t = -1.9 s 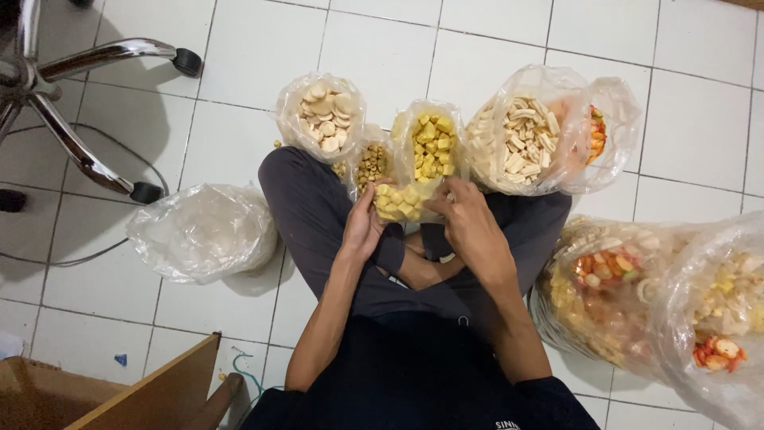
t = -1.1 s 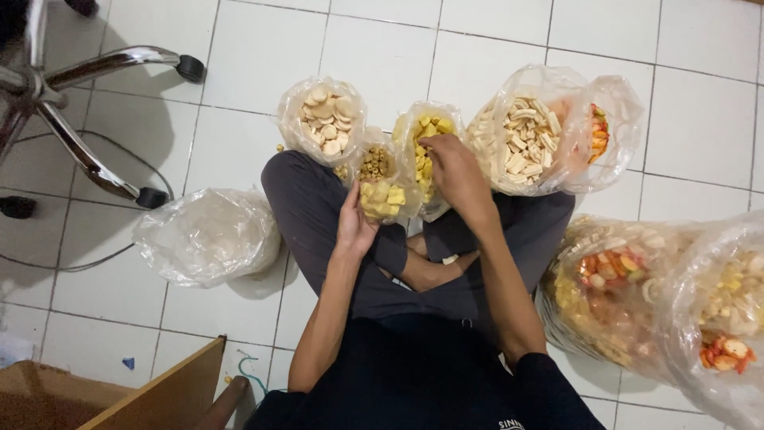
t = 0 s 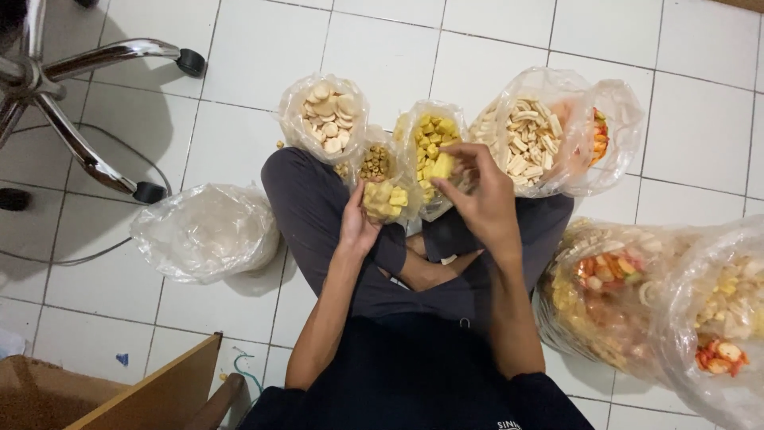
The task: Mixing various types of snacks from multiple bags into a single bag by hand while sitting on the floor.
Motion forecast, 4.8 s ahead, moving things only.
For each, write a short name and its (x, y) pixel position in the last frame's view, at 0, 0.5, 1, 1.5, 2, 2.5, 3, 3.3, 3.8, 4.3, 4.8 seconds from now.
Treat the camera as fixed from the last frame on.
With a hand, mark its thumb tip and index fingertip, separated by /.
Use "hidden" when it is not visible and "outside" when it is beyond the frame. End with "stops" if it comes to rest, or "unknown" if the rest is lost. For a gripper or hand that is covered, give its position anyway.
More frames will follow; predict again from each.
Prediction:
small clear pouch of mixed snacks with yellow cubes: (386, 199) (386, 201) (386, 200) (386, 201) (387, 199) (392, 201) (389, 191) (404, 190) (440, 224) (742, 278) (731, 357)
yellow snack cube: (443, 166) (403, 203) hidden hidden hidden hidden hidden hidden hidden hidden hidden
yellow snack cube: hidden hidden hidden hidden (438, 173) (405, 197) hidden hidden hidden hidden hidden
left hand: (360, 181)/(377, 182) (362, 182)/(378, 183) (362, 181)/(378, 181) (359, 181)/(376, 183) (360, 181)/(376, 183) (365, 182)/(380, 184) (347, 185)/(364, 175) (375, 193)/(367, 162) (441, 218)/(437, 201) (741, 306)/(745, 290) (754, 358)/(751, 354)
right hand: (432, 182)/(450, 152) (402, 220)/(408, 197) (412, 231)/(408, 214) (433, 176)/(428, 163) (435, 180)/(446, 164) (411, 221)/(410, 196) (416, 197)/(420, 193) (429, 191)/(433, 187) (456, 206)/(451, 207) (745, 299)/(739, 299) (745, 368)/(761, 362)

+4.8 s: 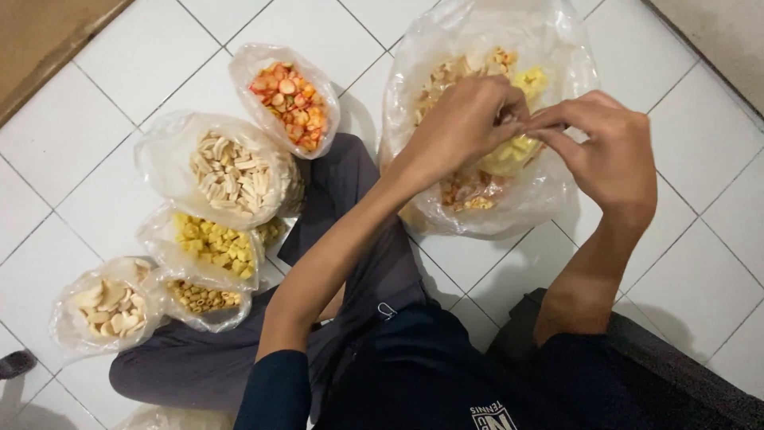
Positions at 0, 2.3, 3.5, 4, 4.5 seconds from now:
small clear pouch of mixed snacks with yellow cubes: (511, 141) hidden hidden (411, 303) (411, 303)
small clear pouch for pale stick crackers: hidden hidden (197, 311) (215, 311) (203, 318)
left hand: (518, 129)/(514, 128) (375, 308)/(367, 293) (143, 343)/(177, 289) (174, 324)/(185, 316) (144, 358)/(163, 337)
right hand: (530, 134)/(531, 121) (298, 239)/(285, 230) (203, 286)/(197, 270) (227, 293)/(219, 275) (224, 291)/(224, 265)

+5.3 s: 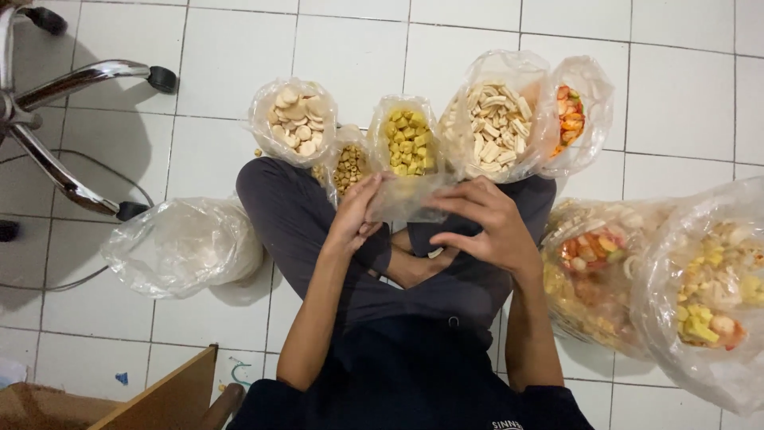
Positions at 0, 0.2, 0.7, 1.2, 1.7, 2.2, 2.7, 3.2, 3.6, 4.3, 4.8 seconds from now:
left hand: (374, 175)/(394, 176) (362, 171)/(393, 162) (356, 179)/(386, 185) (360, 176)/(387, 175) (362, 176)/(386, 173) (359, 179)/(378, 176) (354, 175)/(379, 175) (350, 177)/(374, 177) (352, 177)/(374, 176) stops
right hand: (428, 230)/(428, 203) (436, 202)/(439, 200) (441, 228)/(439, 199) (436, 214)/(428, 201) (440, 219)/(439, 210) (479, 132)/(471, 105) (478, 142)/(469, 123) (464, 154)/(461, 135) (459, 152)/(458, 135) (466, 152)/(466, 133) (481, 144)/(475, 129)

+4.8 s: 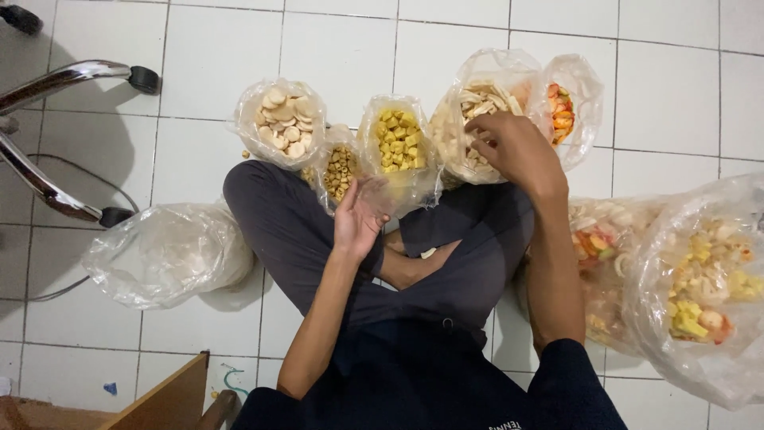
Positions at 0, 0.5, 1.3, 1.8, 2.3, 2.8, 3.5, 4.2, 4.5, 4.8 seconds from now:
handful of pale stick crackers: (480, 146) (459, 169) (375, 198) (378, 192) (381, 191) (377, 190) (374, 194) stops
handful of pale stick crackers: hidden hidden hidden hidden hidden hidden hidden (516, 137) (450, 176) (452, 168)
right hand: (479, 146)/(473, 131) (445, 177)/(438, 157) (437, 188)/(428, 169) (433, 209)/(427, 205) (450, 201)/(448, 197) (465, 174)/(459, 163) (473, 157)/(468, 144) (494, 134)/(494, 121) (436, 174)/(433, 162) (443, 169)/(443, 159)

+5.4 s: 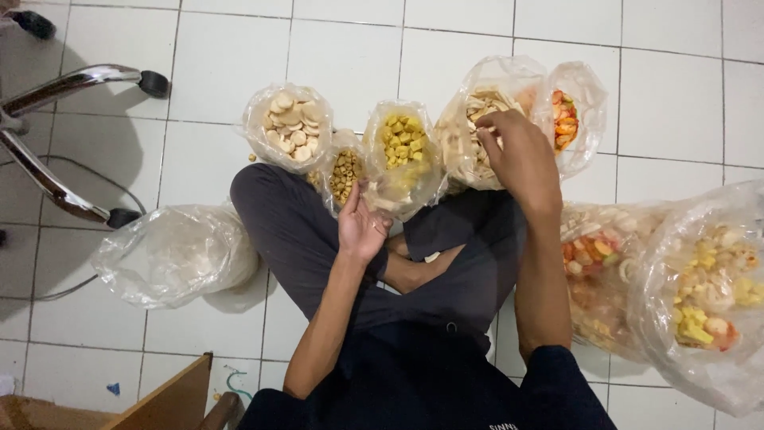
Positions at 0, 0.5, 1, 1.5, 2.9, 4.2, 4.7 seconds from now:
handful of pale stick crackers: hidden hidden (480, 147) (456, 174) (387, 191) hidden hidden
handful of pale stick crackers: hidden hidden hidden hidden hidden (422, 179) (394, 195)
right hand: (482, 140)/(477, 129) (476, 174)/(471, 153) (473, 160)/(471, 141) (452, 181)/(446, 164) (461, 178)/(457, 150) (441, 203)/(428, 179) (422, 216)/(416, 201)

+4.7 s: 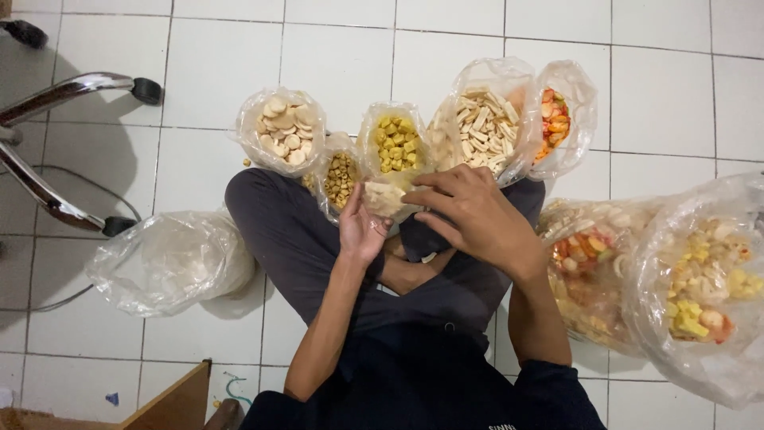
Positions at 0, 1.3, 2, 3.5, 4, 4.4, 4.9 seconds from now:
handful of pale stick crackers: hidden hidden hidden (464, 169) (472, 158) (491, 145) (421, 191)
left hand: (355, 182)/(373, 180) (373, 196)/(384, 179) (366, 184)/(386, 185) (372, 184)/(382, 183) stops
right hand: (418, 215)/(413, 201) (428, 226)/(425, 221) (427, 220)/(436, 219) (474, 184)/(466, 166) (476, 173)/(466, 152) (485, 161)/(485, 133) (442, 208)/(436, 184)

